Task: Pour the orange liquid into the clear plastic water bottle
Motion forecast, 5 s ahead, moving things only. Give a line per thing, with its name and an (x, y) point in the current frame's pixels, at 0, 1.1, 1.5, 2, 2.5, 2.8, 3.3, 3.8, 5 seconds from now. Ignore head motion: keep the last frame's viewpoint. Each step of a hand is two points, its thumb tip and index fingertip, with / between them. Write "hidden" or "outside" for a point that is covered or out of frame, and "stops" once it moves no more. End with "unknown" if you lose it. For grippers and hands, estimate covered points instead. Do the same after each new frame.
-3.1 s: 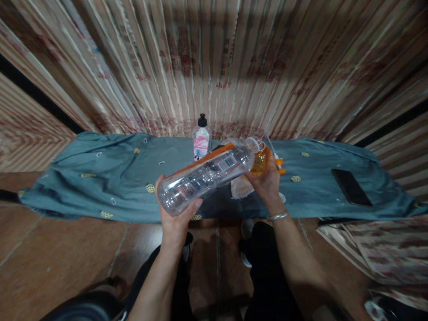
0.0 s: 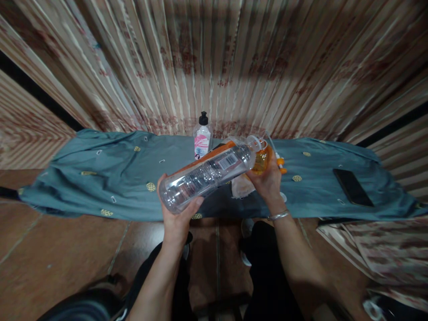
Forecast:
left hand: (201, 198)/(167, 176) (201, 198)/(167, 175) (200, 198)/(166, 175) (198, 197)/(165, 176) (201, 199)/(168, 176) (200, 197)/(168, 177) (198, 196)/(168, 178) (197, 192)/(170, 172) (191, 193)/(166, 172)

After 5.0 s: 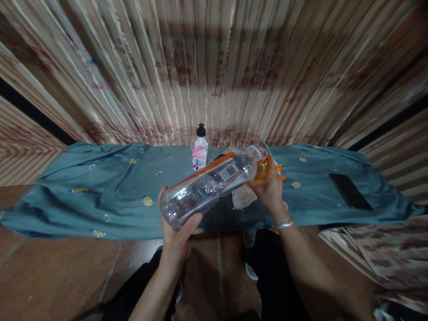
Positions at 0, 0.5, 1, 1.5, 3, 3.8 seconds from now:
left hand: (192, 210)/(163, 187) (183, 216)/(160, 191) (184, 217)/(158, 192) (187, 214)/(160, 191) (191, 215)/(167, 194) unknown

